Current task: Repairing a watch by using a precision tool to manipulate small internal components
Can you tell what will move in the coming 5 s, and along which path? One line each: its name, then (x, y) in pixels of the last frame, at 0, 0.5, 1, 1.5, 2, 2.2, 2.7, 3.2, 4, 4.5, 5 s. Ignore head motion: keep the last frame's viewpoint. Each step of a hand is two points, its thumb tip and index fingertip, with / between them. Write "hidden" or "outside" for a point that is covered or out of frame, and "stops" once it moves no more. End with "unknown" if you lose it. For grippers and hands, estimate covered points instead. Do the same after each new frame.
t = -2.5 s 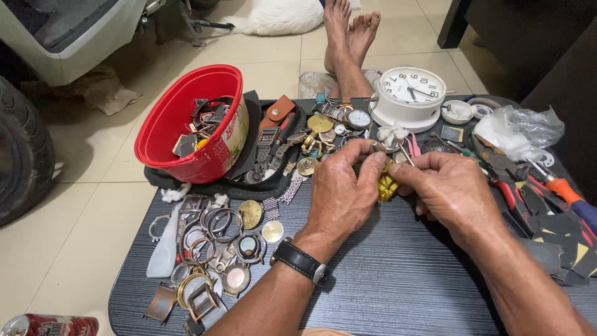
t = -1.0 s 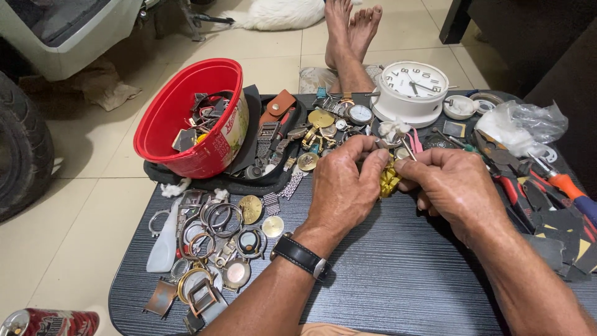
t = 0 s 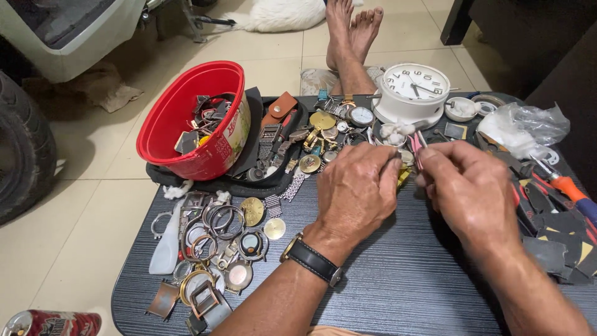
small metal watchmaker's hammer: (423, 142) (429, 146) (424, 149) (411, 151) stops
right hand: (427, 157)/(417, 162) (442, 167)/(441, 159) (420, 165)/(416, 172) (407, 169)/(408, 179) stops

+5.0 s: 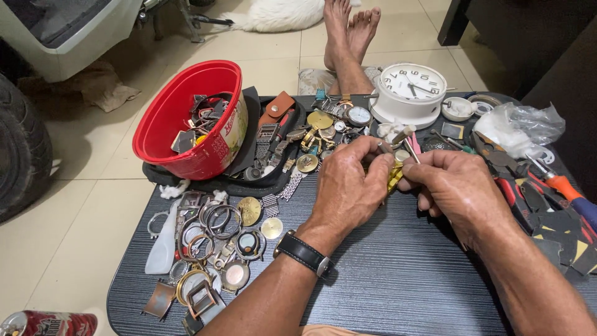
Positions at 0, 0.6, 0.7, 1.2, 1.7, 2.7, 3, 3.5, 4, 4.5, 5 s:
small metal watchmaker's hammer: (412, 153) (412, 153) (412, 153) (412, 152) (412, 153) (430, 129) (421, 143) (427, 141) (420, 149) (413, 152) (415, 152)
small steel pin punch: (385, 147) (386, 148) (386, 148) (386, 147) (385, 148) (397, 144) (396, 146) (401, 147) (393, 146) (386, 145) (384, 147)
right hand: (409, 170)/(405, 178) (409, 170)/(405, 179) (409, 170)/(406, 178) (409, 169)/(406, 177) (408, 170)/(405, 178) (443, 148)/(436, 140) (438, 159)/(433, 148) (445, 156)/(445, 149) (416, 165)/(411, 169) (408, 168)/(404, 176) (405, 171)/(405, 177)

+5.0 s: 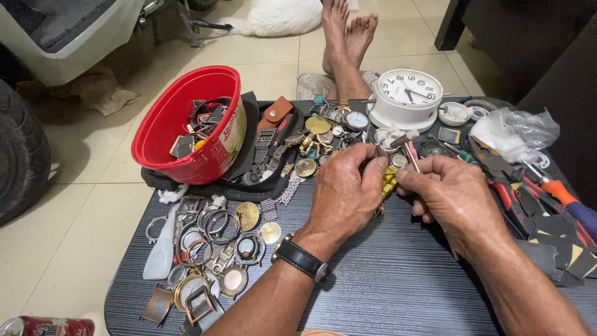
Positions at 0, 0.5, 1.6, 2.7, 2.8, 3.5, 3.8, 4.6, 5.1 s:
small metal watchmaker's hammer: (411, 158) (412, 159) (410, 159) (409, 156) (409, 157) (409, 157) (407, 158) (406, 159) (438, 134)
small steel pin punch: (382, 152) (386, 154) (382, 153) (380, 150) (378, 151) (384, 153) (385, 153) (388, 155) (398, 154)
left hand: (380, 164)/(381, 165) (385, 166)/(386, 165) (382, 165)/(382, 164) (379, 162)/(383, 161) (379, 162)/(380, 160) (384, 164)/(384, 165) (384, 166)/(384, 161) (385, 167)/(384, 160) (392, 167)/(392, 160)
right hand: (402, 176)/(402, 182) (403, 178)/(403, 183) (402, 177)/(402, 182) (398, 170)/(403, 187) (398, 174)/(404, 189) (401, 176)/(402, 188) (405, 177)/(402, 186) (401, 174)/(399, 186) (450, 154)/(451, 140)

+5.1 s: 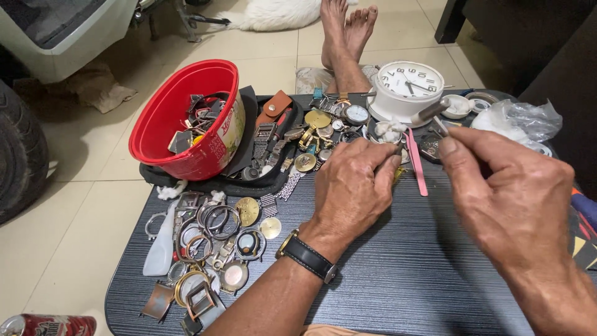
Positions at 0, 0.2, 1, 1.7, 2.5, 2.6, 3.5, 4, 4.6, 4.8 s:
small metal watchmaker's hammer: (440, 126) (443, 120) (422, 151) (409, 152) stops
small steel pin punch: (399, 147) (401, 146) (392, 147) (385, 147) (373, 139) (377, 141) stops
left hand: (393, 160)/(393, 153) (393, 159)/(394, 153) (393, 159)/(392, 151) (382, 159)/(384, 158) (375, 149)/(379, 150) (378, 151)/(380, 151) (374, 155)/(374, 159) stops
right hand: (452, 146)/(453, 132) (455, 139)/(458, 124) (414, 171)/(410, 169) (405, 172)/(403, 179) stops

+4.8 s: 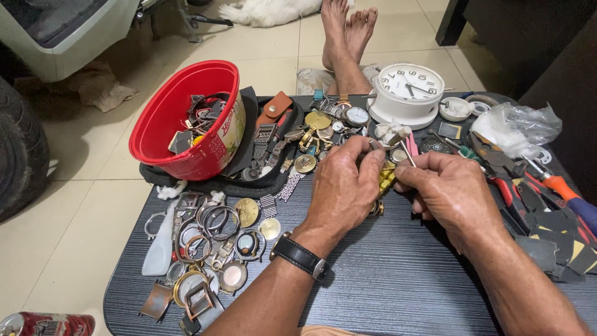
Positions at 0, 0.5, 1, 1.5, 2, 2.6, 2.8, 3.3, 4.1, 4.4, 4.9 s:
small metal watchmaker's hammer: (408, 154) (408, 154) (420, 141) (438, 125) (448, 108) (421, 168) (420, 161) (406, 158) stops
small steel pin punch: (376, 145) (381, 145) (394, 149) hidden hidden (394, 147) (385, 148) (355, 138) (358, 136) (351, 136) (360, 135)
left hand: (377, 156)/(375, 158) (381, 157)/(380, 157) (390, 160)/(391, 151) (390, 159)/(392, 151) (390, 158)/(392, 152) (389, 158)/(390, 155) (382, 158)/(381, 155) (356, 152)/(355, 139) (375, 166)/(368, 172) (370, 164)/(362, 169) (368, 167)/(365, 167)
right hand: (402, 174)/(399, 181) (403, 172)/(400, 181) (431, 156)/(430, 155) (453, 150)/(455, 132) (462, 129)/(458, 105) (416, 186)/(422, 181) (416, 179)/(416, 181) (399, 178)/(396, 174) (402, 174)/(399, 183) stops

